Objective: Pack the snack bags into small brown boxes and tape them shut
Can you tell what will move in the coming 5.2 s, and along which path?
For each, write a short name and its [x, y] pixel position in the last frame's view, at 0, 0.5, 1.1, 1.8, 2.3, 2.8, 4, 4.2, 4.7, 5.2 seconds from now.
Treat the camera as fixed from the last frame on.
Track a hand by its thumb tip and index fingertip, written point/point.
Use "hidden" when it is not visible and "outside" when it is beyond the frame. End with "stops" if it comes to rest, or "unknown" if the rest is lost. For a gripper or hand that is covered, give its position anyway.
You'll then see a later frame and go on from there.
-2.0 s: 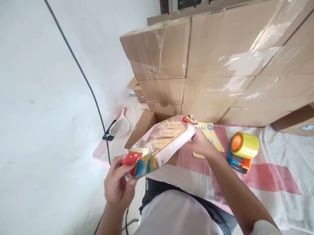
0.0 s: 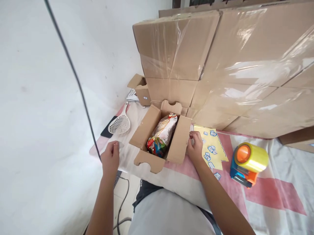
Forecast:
orange and blue tape dispenser with yellow roll: [248, 164] [248, 164] [248, 164] [248, 164] [248, 164] [248, 164] [248, 164] [248, 164] [229, 166] [217, 156]
colorful snack bag: [162, 135] [162, 135] [162, 135] [162, 135] [155, 145] [157, 147] hidden hidden hidden hidden
small brown box with old tape on its flaps: [161, 137] [161, 137] [161, 137] [161, 137] [152, 152] [153, 149] [157, 141] [157, 140] [154, 143] [154, 143]
left hand: [115, 145]/[117, 145] [161, 175]/[161, 171] [204, 150]/[204, 148] [150, 164]/[138, 154] [146, 172]/[144, 152] [136, 167]/[138, 156] [168, 154]/[165, 139] [166, 151]/[163, 139] [171, 164]/[170, 162] [212, 173]/[205, 182]
right hand: [189, 137]/[186, 138] [195, 139]/[192, 137] [282, 218]/[274, 213] [205, 131]/[198, 125] [185, 144]/[174, 142] [190, 161]/[184, 146] unknown

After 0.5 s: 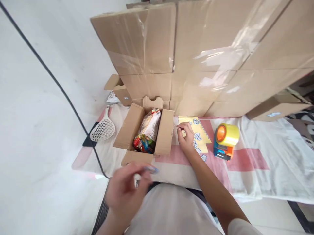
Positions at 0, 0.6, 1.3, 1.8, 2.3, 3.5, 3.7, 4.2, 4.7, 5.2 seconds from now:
orange and blue tape dispenser with yellow roll: [226, 140] [226, 140] [226, 140] [226, 140] [226, 140] [226, 140] [226, 140] [212, 146] [201, 140] [199, 142]
colorful snack bag: [148, 131] [148, 131] [148, 131] [143, 141] [146, 143] hidden hidden hidden hidden hidden
small brown box with old tape on its flaps: [146, 133] [146, 133] [146, 133] [139, 148] [141, 145] [144, 137] [144, 136] [142, 140] stops
left hand: [149, 167]/[147, 164] [190, 137]/[191, 135] [141, 160]/[125, 153] [138, 169]/[132, 150] [126, 166]/[126, 155] [157, 147]/[152, 133] [154, 145]/[150, 133] [160, 156]/[159, 154] [198, 155]/[194, 164] [200, 160]/[193, 168]
right hand: [180, 128]/[177, 127] [253, 177]/[247, 174] [186, 118]/[180, 114] [170, 134]/[160, 134] [178, 149]/[170, 136] unknown

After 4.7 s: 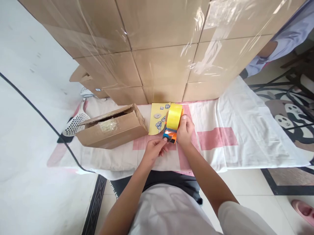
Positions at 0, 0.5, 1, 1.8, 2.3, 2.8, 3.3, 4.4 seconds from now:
orange and blue tape dispenser with yellow roll: [173, 123] [170, 125] [168, 129] [179, 123] [174, 126] [176, 129] [182, 126] [188, 126]
left hand: [168, 137]/[167, 147] [170, 143]/[166, 151] [168, 146]/[172, 151] [172, 147]/[174, 153] [171, 142]/[174, 148] [173, 150]/[174, 157] [175, 156]/[175, 165] [176, 165]/[178, 171]
right hand: [184, 115]/[181, 126] [179, 119]/[177, 128] [177, 122]/[175, 130] [195, 114]/[189, 124] [186, 117]/[182, 126] [188, 113]/[184, 125] [197, 111]/[192, 122] [200, 110]/[199, 122]

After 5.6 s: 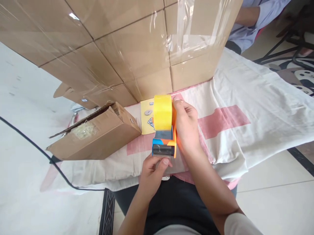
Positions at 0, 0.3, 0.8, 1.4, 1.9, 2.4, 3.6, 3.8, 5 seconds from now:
orange and blue tape dispenser with yellow roll: [164, 125] [155, 124] [162, 123] [206, 93] [195, 102] stops
strip of clear tape: [163, 159] [150, 150] [158, 147] [154, 152] [142, 154] [99, 164] [91, 132] [91, 130] [90, 125]
left hand: [168, 156]/[171, 167] [154, 149]/[161, 159] [163, 148]/[169, 158] [165, 150]/[169, 155] [153, 158]/[157, 154] [115, 165]/[123, 163] [101, 140]/[98, 128] [103, 136]/[98, 125] [158, 132]/[156, 126]
right hand: [177, 95]/[177, 115] [165, 102]/[165, 114] [170, 101]/[169, 113] [225, 78]/[214, 89] [192, 104]/[194, 96] [83, 156]/[93, 162] [102, 104]/[96, 79] [127, 94]/[129, 92] [154, 114]/[153, 115]

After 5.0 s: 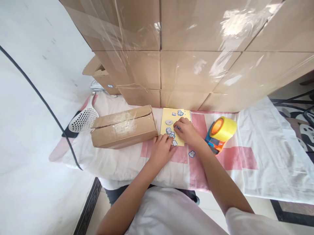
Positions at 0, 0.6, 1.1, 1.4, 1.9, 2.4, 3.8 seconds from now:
strip of clear tape: [124, 127] [124, 127] [124, 127] [124, 127] [122, 120] [122, 120] [119, 120]
small white cartoon sticker: [175, 142] [172, 138] [165, 142] [163, 130] [153, 124] [155, 128] [150, 126]
left hand: [175, 147]/[173, 139] [169, 139]/[171, 141] [159, 146]/[165, 141] [142, 141]/[139, 131] [118, 129]/[119, 116] [118, 129]/[120, 117] [113, 129]/[117, 119]
right hand: [175, 128]/[173, 127] [173, 130]/[171, 121] [163, 140]/[167, 145] [164, 129]/[165, 133] [150, 125]/[153, 121] [155, 121]/[159, 122] [155, 131]/[149, 131]

